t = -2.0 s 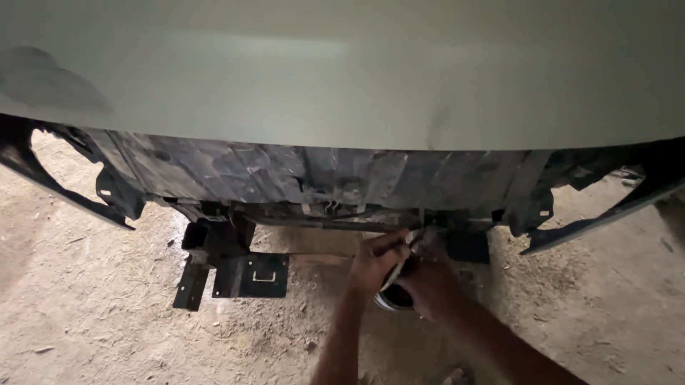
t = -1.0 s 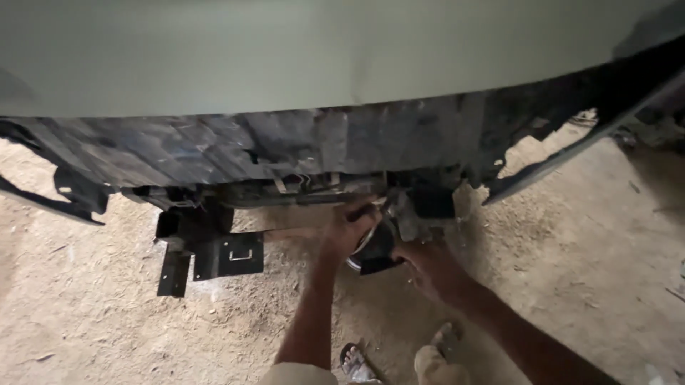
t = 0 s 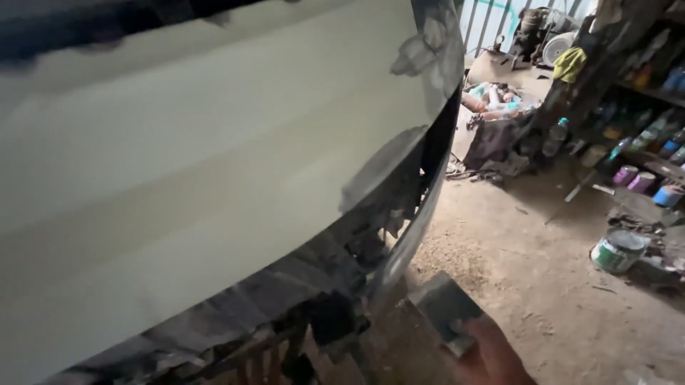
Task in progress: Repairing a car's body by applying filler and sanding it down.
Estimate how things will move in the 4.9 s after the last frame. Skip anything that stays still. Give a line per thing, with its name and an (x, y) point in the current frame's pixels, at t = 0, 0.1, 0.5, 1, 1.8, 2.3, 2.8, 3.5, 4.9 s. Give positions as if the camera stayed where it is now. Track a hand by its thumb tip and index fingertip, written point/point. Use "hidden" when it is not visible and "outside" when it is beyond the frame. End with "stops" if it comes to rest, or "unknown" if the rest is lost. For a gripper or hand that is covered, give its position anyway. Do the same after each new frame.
flat metal filler spreader: (446, 310) (434, 300) (351, 212) (362, 205) (336, 233) (341, 225) (347, 209) (376, 205) (420, 209)
left hand: (292, 373)/(287, 356) (298, 338)/(293, 319) (247, 135)/(247, 112) (237, 123)/(233, 104) (258, 142)/(261, 131) (266, 138)/(275, 128) (265, 152)/(282, 133) (267, 156)/(284, 139) (260, 170)/(277, 152)
right hand: (455, 350)/(449, 334) (441, 326)/(435, 308) (372, 246)/(348, 209) (368, 235)/(345, 193) (347, 262)/(326, 229) (349, 259)/(324, 219) (365, 244)/(338, 202) (389, 234)/(370, 195) (426, 221)/(416, 199)

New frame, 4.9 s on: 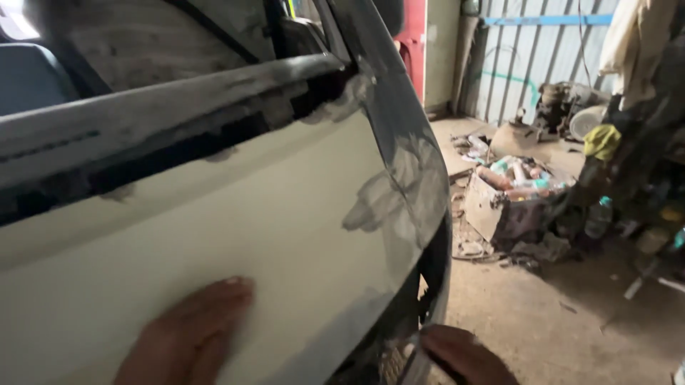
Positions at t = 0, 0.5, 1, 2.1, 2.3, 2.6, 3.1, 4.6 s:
flat metal filler spreader: (430, 349) (384, 241) (379, 247) (398, 312) (407, 294) (382, 235) (417, 266) (429, 334)
left hand: (220, 327)/(245, 299) (279, 284)/(299, 261) (294, 272)/(317, 244) (276, 249)/(276, 256) (277, 253)/(273, 262) (275, 254)/(273, 264) (274, 253)/(273, 259) (269, 257)/(270, 266)
right hand: (438, 368)/(426, 334) (418, 290)/(394, 251) (410, 285)/(375, 250) (421, 341)/(395, 306) (423, 322)/(403, 291) (411, 275)/(381, 232) (442, 296)/(410, 261) (446, 333)/(411, 265)

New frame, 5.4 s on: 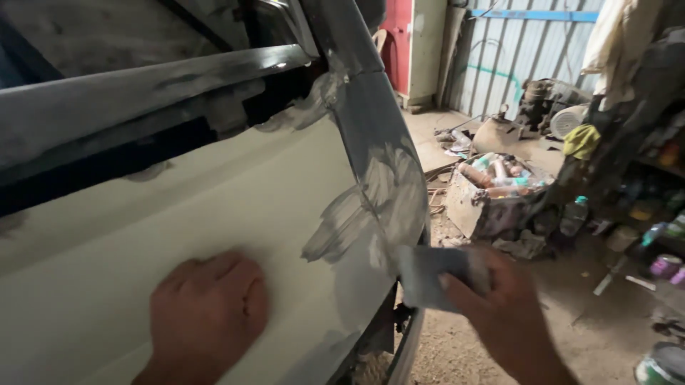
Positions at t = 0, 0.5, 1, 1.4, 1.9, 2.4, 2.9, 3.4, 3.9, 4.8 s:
flat metal filler spreader: (441, 278) (392, 247) (410, 252) (366, 299) (383, 280) (342, 287) (350, 325) (445, 335) (419, 302) (363, 266)
left hand: (246, 279)/(248, 283) (257, 285)/(252, 294) (246, 284)/(240, 297) (238, 286)/(234, 298) (240, 287)/(233, 298) (241, 290)/(234, 301) (246, 286)/(244, 294) (251, 285)/(246, 296) (252, 287)/(253, 289) (252, 283)/(248, 296)
right hand: (447, 282)/(451, 267) (395, 264)/(395, 246) (420, 254)/(426, 244) (391, 313)/(386, 287) (370, 284)/(371, 257) (373, 316)/(358, 284) (383, 333)/(381, 301) (451, 327)/(453, 313) (441, 332)/(429, 311) (398, 311)/(360, 276)

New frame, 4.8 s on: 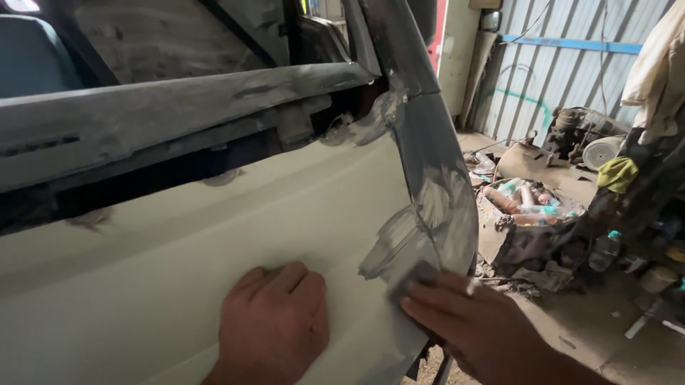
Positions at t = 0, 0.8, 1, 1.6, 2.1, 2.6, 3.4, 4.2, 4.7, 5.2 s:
flat metal filler spreader: (413, 287) (406, 268) (422, 290) (416, 275) (385, 248) (422, 240) (402, 224) (300, 220) (233, 218) (239, 218)
left hand: (310, 292)/(306, 305) (306, 298)/(318, 254) (291, 299)/(305, 233) (295, 274)/(297, 212) (296, 273)/(297, 212) (295, 273)/(296, 212) (296, 272)/(297, 212) (340, 303)/(333, 297) (237, 248)/(243, 259) (244, 246)/(247, 268)
right hand: (446, 338)/(411, 297) (448, 287)/(399, 257) (480, 312)/(411, 296) (446, 275)/(393, 272) (419, 252)/(377, 244) (456, 265)/(407, 249) (446, 227)/(401, 216) unknown

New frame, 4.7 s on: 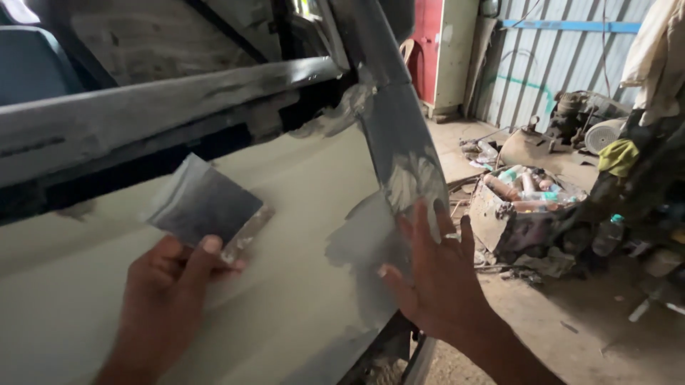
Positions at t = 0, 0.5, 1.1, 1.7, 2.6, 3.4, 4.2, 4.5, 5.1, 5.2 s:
flat metal filler spreader: (208, 209) (213, 209) (248, 228) (433, 197) (449, 144) (386, 220) (156, 182) stops
left hand: (212, 240)/(222, 251) (218, 237)/(225, 260) (251, 257)/(251, 276) (280, 234)/(264, 243) (281, 231)/(252, 261) (214, 228)/(207, 228) (181, 201)/(166, 218) (182, 205)/(173, 214) (181, 202)/(169, 201) (185, 205)/(172, 206)
right hand: (386, 269)/(420, 196) (352, 237)/(401, 180) (314, 334)/(343, 254) (429, 163)/(431, 164) (490, 121)/(481, 121) (435, 237)/(379, 221) (335, 314)/(331, 217) (385, 275)/(379, 190) (424, 298)/(429, 210) (413, 258)/(430, 181)

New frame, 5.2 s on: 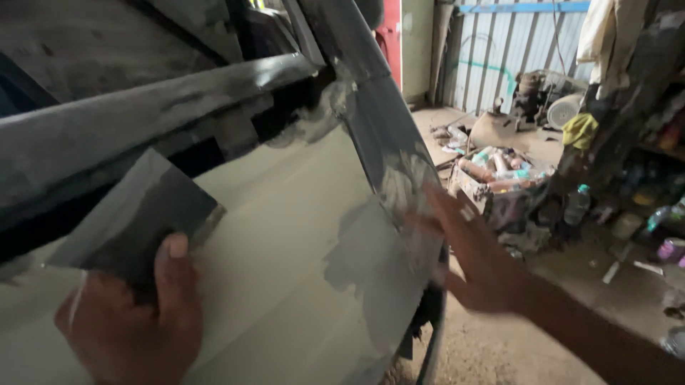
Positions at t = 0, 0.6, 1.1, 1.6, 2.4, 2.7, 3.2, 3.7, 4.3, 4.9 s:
flat metal filler spreader: (139, 222) (139, 220) (458, 304) (391, 296) (373, 265) (374, 258) (392, 307) (398, 260) (404, 270) (401, 248)
left hand: (178, 244)/(162, 247) (182, 250)/(183, 274) (314, 358)/(308, 345) (141, 274)/(126, 266) (175, 283)/(170, 272) (177, 277)/(171, 270) (169, 275)/(164, 272) (169, 285)/(167, 276) (166, 290)/(161, 278) (158, 287)/(160, 281)
right hand: (422, 264)/(430, 184) (432, 322)/(439, 253) (462, 321)/(452, 294) (421, 336)/(390, 305) (408, 299)/(364, 263) (403, 297)/(365, 263) (420, 341)/(394, 323) (420, 286)/(395, 271) (424, 293)/(404, 282) (417, 255)/(396, 256)

